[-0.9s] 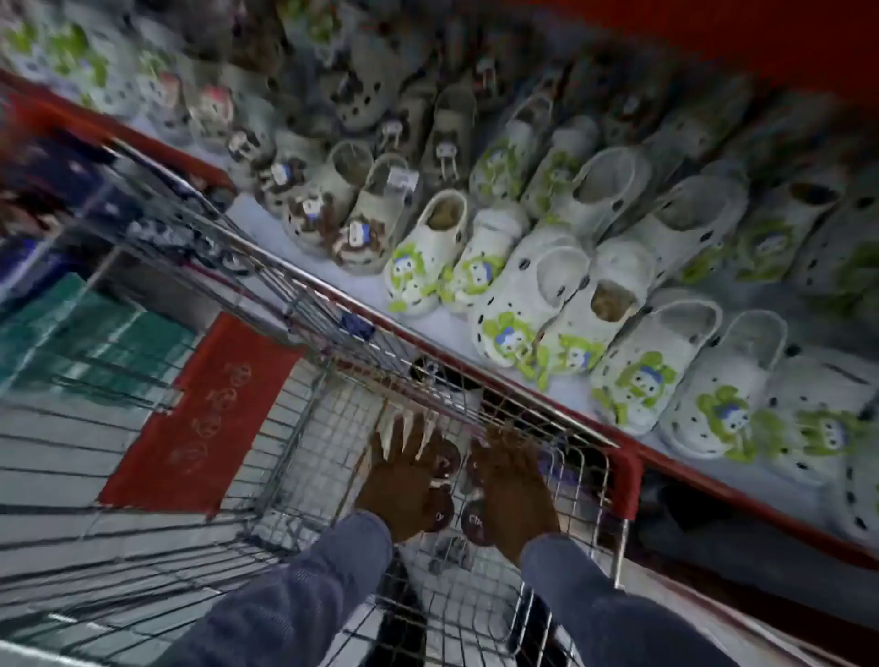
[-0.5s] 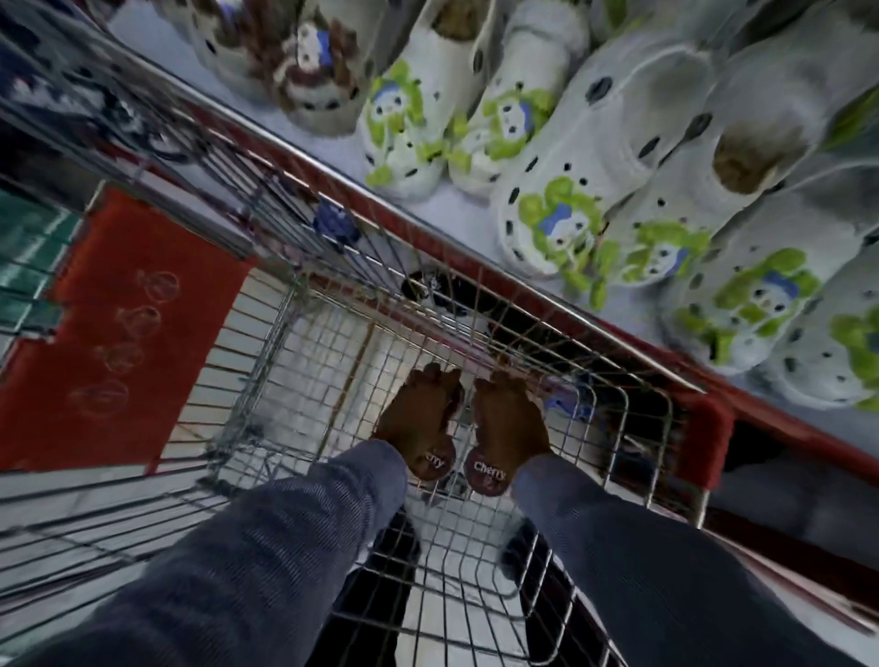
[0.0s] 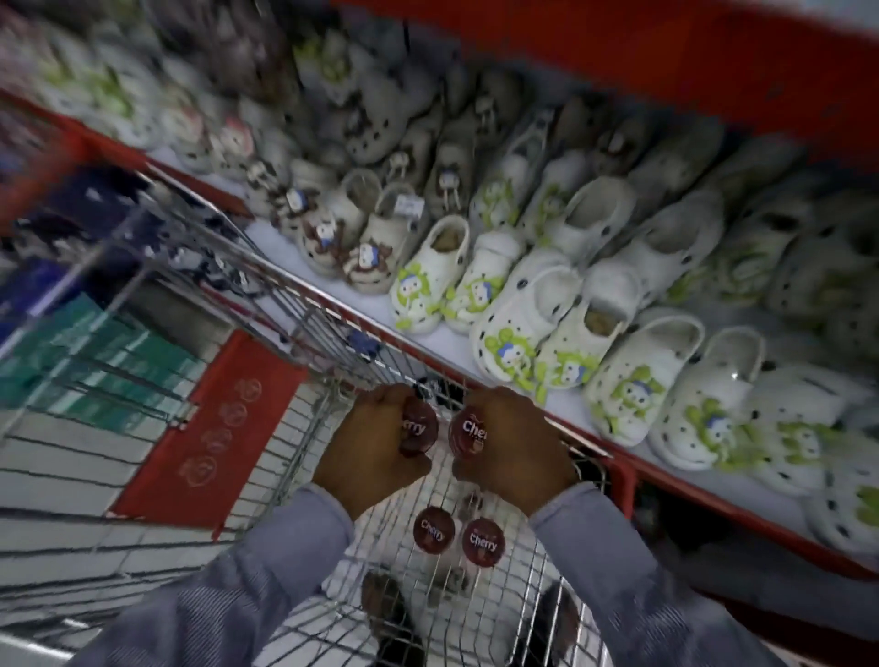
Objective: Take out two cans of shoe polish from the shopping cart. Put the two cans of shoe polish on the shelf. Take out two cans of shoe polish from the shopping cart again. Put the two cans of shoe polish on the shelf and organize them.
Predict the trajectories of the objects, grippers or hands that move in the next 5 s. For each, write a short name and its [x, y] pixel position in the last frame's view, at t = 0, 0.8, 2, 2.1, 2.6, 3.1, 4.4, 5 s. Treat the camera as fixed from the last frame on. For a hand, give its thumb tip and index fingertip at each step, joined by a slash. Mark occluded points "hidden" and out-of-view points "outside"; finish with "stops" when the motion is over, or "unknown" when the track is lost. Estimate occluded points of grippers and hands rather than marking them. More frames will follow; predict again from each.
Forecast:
round Cherry shoe polish tin: [416, 428] outside outside outside outside outside outside outside
round Cherry shoe polish tin: [471, 432] outside outside outside outside outside outside outside
round Cherry shoe polish tin: [434, 529] [434, 529] [434, 529] [434, 529] [434, 529] [439, 506] outside outside
round Cherry shoe polish tin: [482, 542] [482, 542] [482, 542] [482, 542] [482, 542] [473, 518] outside outside
left hand: [416, 463]/[415, 418] outside [680, 143]/outside [569, 306]/[584, 200] [445, 530]/[439, 478] [435, 532]/[439, 519] outside outside
right hand: [454, 472]/[465, 426] outside [814, 131]/outside [665, 320]/[681, 199] [484, 547]/[478, 501] [467, 546]/[478, 489] outside outside

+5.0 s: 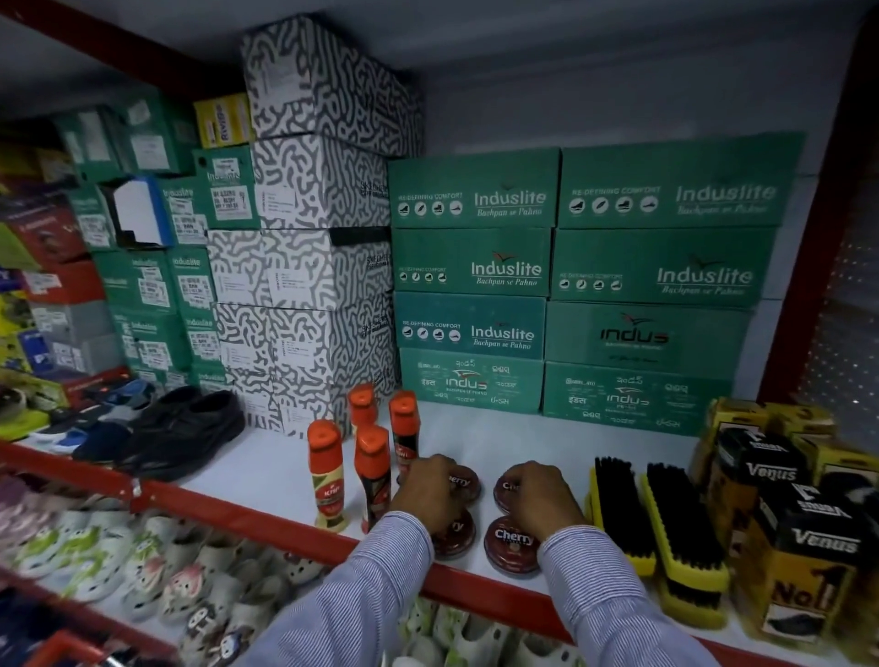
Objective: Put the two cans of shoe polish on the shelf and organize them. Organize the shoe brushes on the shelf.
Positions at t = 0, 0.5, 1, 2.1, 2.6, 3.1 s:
left hand: [467, 488]/[479, 482] [471, 486]/[479, 480] [467, 481]/[476, 478] [471, 541]/[470, 523] [619, 555]/[636, 495] [618, 552]/[640, 509]
right hand: [507, 492]/[501, 492] [506, 501]/[494, 500] [513, 491]/[507, 480] [494, 550]/[489, 537] [692, 547]/[661, 506] [717, 566]/[668, 525]

